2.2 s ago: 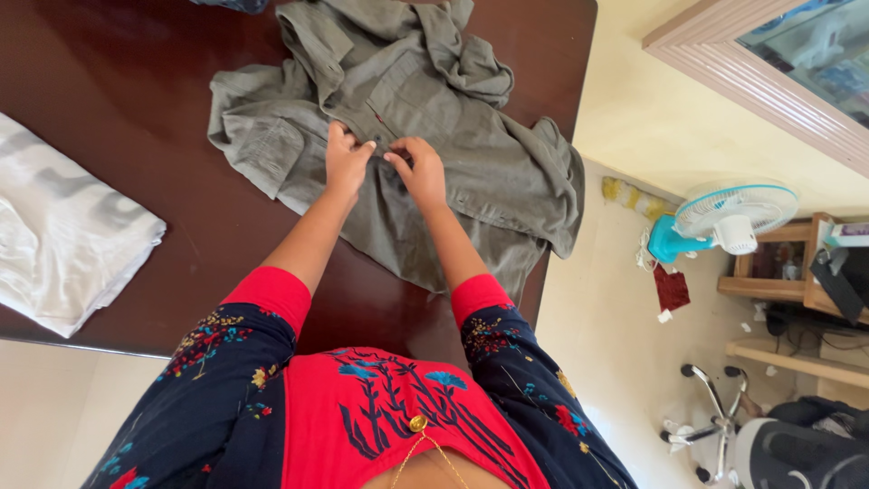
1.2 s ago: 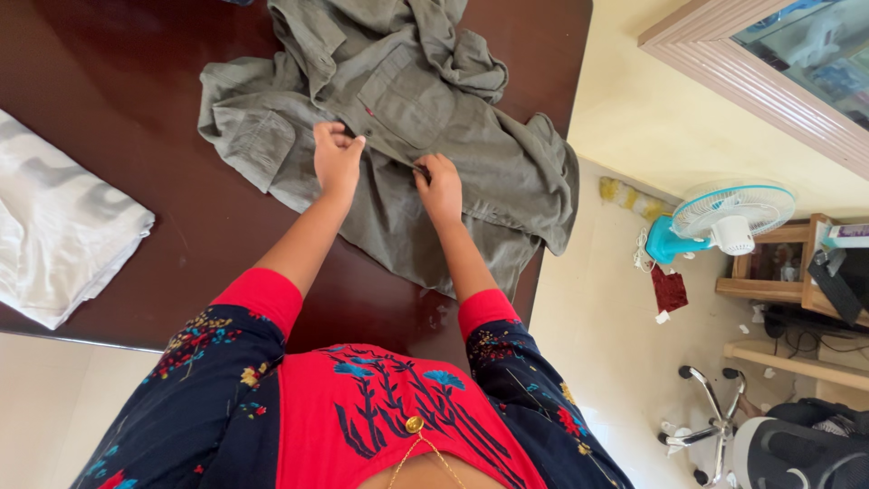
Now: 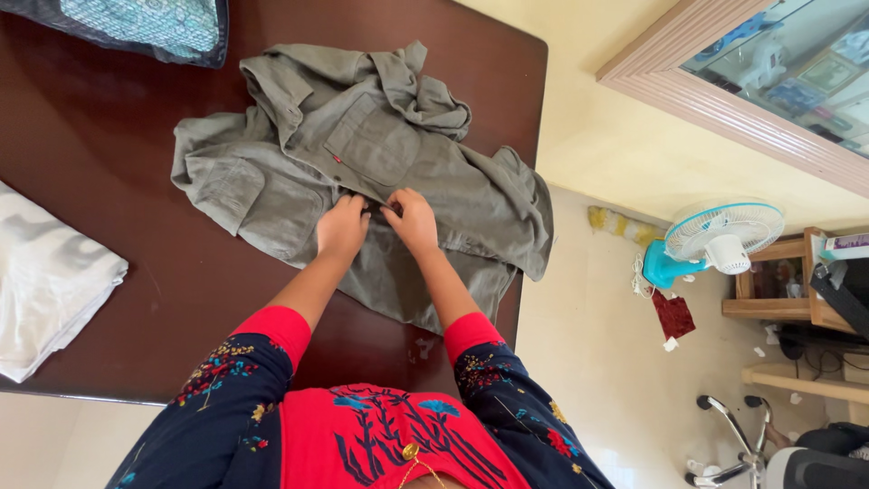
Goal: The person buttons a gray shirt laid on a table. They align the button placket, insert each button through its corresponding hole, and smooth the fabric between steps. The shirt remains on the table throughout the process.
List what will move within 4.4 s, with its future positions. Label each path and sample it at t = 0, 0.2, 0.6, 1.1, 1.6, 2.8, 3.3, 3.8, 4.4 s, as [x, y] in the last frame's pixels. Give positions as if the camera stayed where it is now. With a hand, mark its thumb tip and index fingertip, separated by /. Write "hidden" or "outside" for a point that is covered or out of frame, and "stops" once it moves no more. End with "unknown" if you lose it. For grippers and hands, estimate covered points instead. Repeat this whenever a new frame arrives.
left hand: [369, 216]/[363, 205] [368, 215]/[360, 202] [365, 209]/[359, 206] [380, 203]/[381, 200] [379, 204]/[370, 194] [381, 204]/[369, 197] [381, 207]/[367, 197] [402, 255]/[393, 235] [424, 249]/[420, 229]
right hand: [384, 212]/[392, 207] [387, 207]/[393, 203] [386, 209]/[391, 203] [388, 206]/[391, 200] [388, 207]/[390, 201] [389, 201]/[387, 200] [393, 218]/[396, 204] [428, 226]/[427, 222] [429, 227]/[428, 218]

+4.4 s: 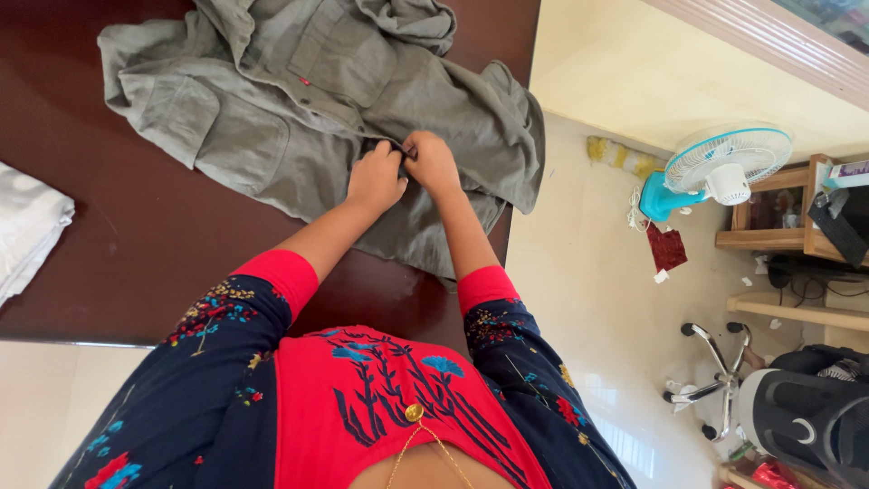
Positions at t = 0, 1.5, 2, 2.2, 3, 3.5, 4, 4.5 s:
left hand: [404, 180]/[399, 158] [394, 169]/[387, 142] [388, 153]/[383, 144] [393, 156]/[383, 147] [396, 156]/[392, 153] [394, 156]/[392, 152] [396, 150]/[384, 149] [395, 148]/[386, 141]

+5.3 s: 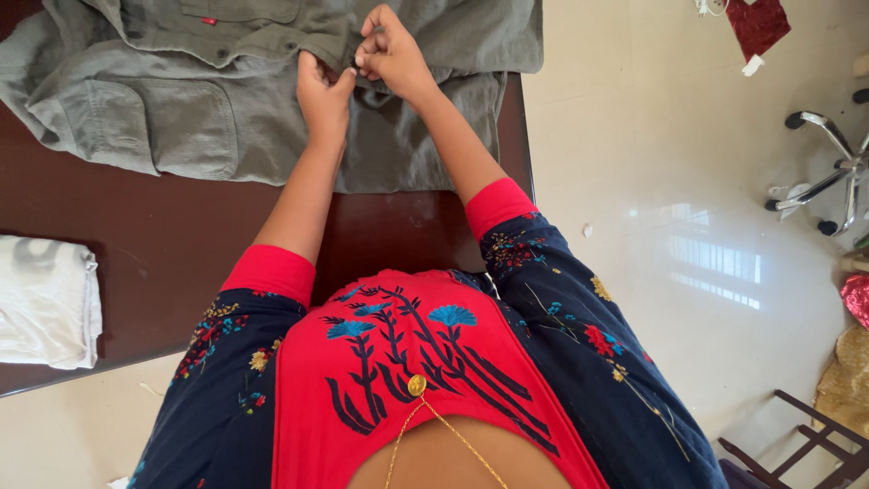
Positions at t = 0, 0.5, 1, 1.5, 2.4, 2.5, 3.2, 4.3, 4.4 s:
gray button-up shirt: [270, 42] [269, 40] [273, 46] [271, 42] [271, 45] [273, 44] [274, 50] [284, 55] [284, 54]
left hand: [352, 69]/[333, 45] [355, 88]/[332, 69] [338, 128]/[299, 74] [338, 128]/[296, 73] [269, 115]/[238, 81] [270, 114]/[238, 80] [434, 144]/[433, 139] [429, 62]/[423, 61] [429, 65]/[425, 66]
right hand: [361, 57]/[367, 32] [420, 73]/[426, 45] [467, 94]/[486, 23] [478, 61]/[491, 26] [525, 52]/[526, 52] [522, 52]/[525, 52] [434, 59]/[423, 42] [434, 44]/[433, 38] [434, 53]/[436, 44]

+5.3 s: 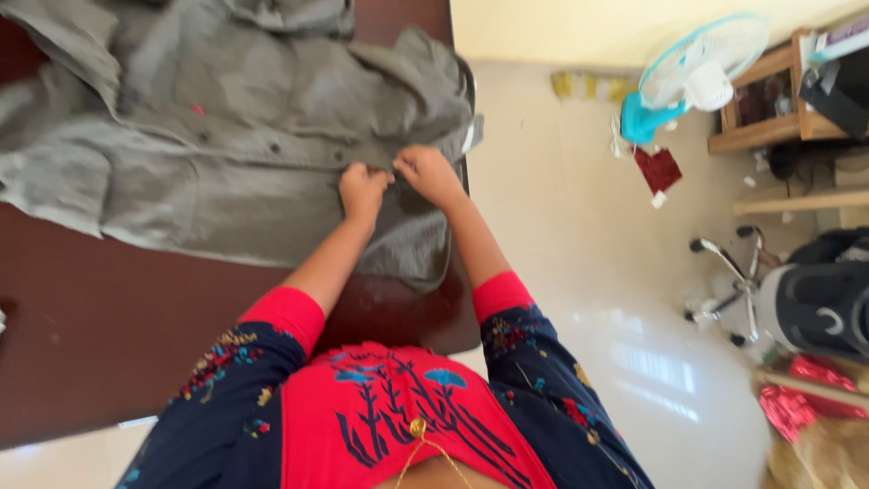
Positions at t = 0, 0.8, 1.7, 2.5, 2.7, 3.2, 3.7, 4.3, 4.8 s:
gray button-up shirt: [258, 133] [267, 128] [266, 135] [274, 130] [277, 130] [274, 132] [270, 134] [266, 143] [259, 150]
left hand: [387, 173]/[384, 174] [377, 166]/[364, 171] [388, 176]/[375, 167] [407, 204]/[396, 200] [425, 190]/[426, 165] [378, 148]/[372, 146] [364, 185]/[374, 177] [364, 193]/[370, 183] [379, 200]/[376, 193]
right hand: [397, 165]/[399, 163] [393, 169]/[399, 168] [397, 165]/[400, 163] [452, 198]/[468, 186] [449, 179]/[462, 172] [462, 177]/[461, 177] [462, 179]/[464, 178] [454, 191]/[467, 179] [391, 181]/[388, 173]

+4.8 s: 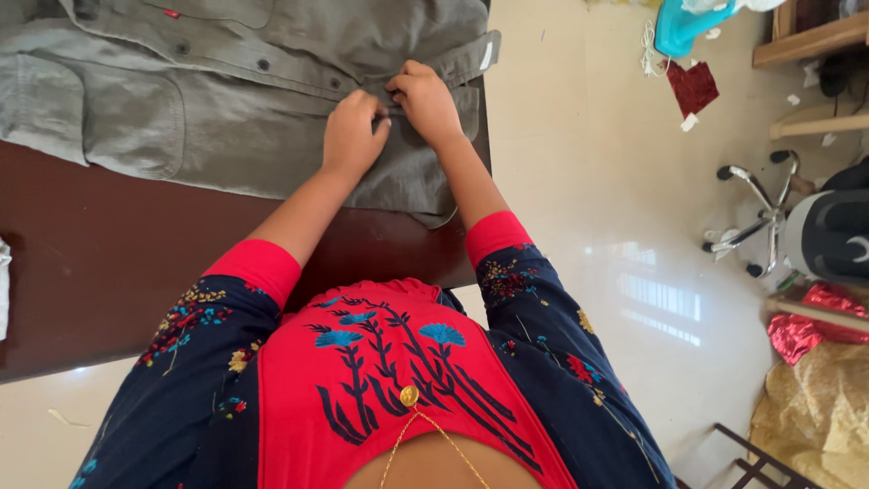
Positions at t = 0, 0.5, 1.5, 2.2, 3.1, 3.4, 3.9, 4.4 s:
gray button-up shirt: [244, 61] [247, 70] [250, 69] [256, 70] [264, 65] [269, 75] [257, 69] [252, 57]
left hand: [384, 120]/[380, 112] [387, 104]/[389, 107] [395, 102]/[392, 110] [339, 88]/[340, 89] [338, 95]/[341, 103] [339, 96]/[340, 106] [266, 70]/[266, 76] [266, 74]/[263, 80]
right hand: [397, 98]/[392, 88] [401, 85]/[406, 81] [399, 95]/[398, 93] [342, 78]/[329, 66] [343, 86]/[341, 82] [344, 90]/[337, 87] [289, 63]/[273, 52] [276, 69]/[273, 63]

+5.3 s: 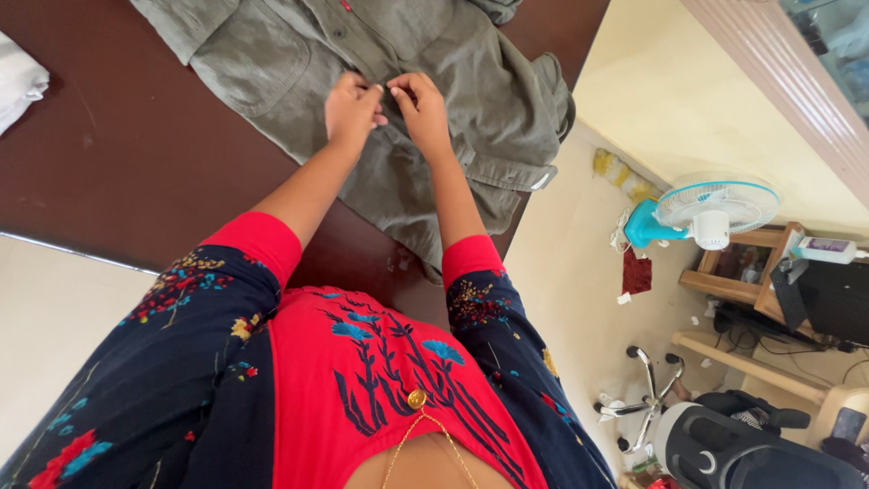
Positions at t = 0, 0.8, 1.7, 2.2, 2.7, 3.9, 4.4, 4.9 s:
gray button-up shirt: [380, 71] [369, 63] [342, 71] [344, 82] [380, 67] [366, 54] stops
left hand: [378, 87]/[371, 87] [335, 51]/[330, 56] [278, 80]/[270, 67] [278, 37]/[257, 31] [304, 4]/[297, 7] [291, 2]/[284, 14] outside/[282, 10] outside
right hand: [396, 90]/[393, 86] [348, 45]/[349, 40] [351, 87]/[353, 78] [309, 62]/[307, 48] [324, 16]/outside [300, 2]/outside [291, 2]/[294, 1] [321, 11]/[327, 5]

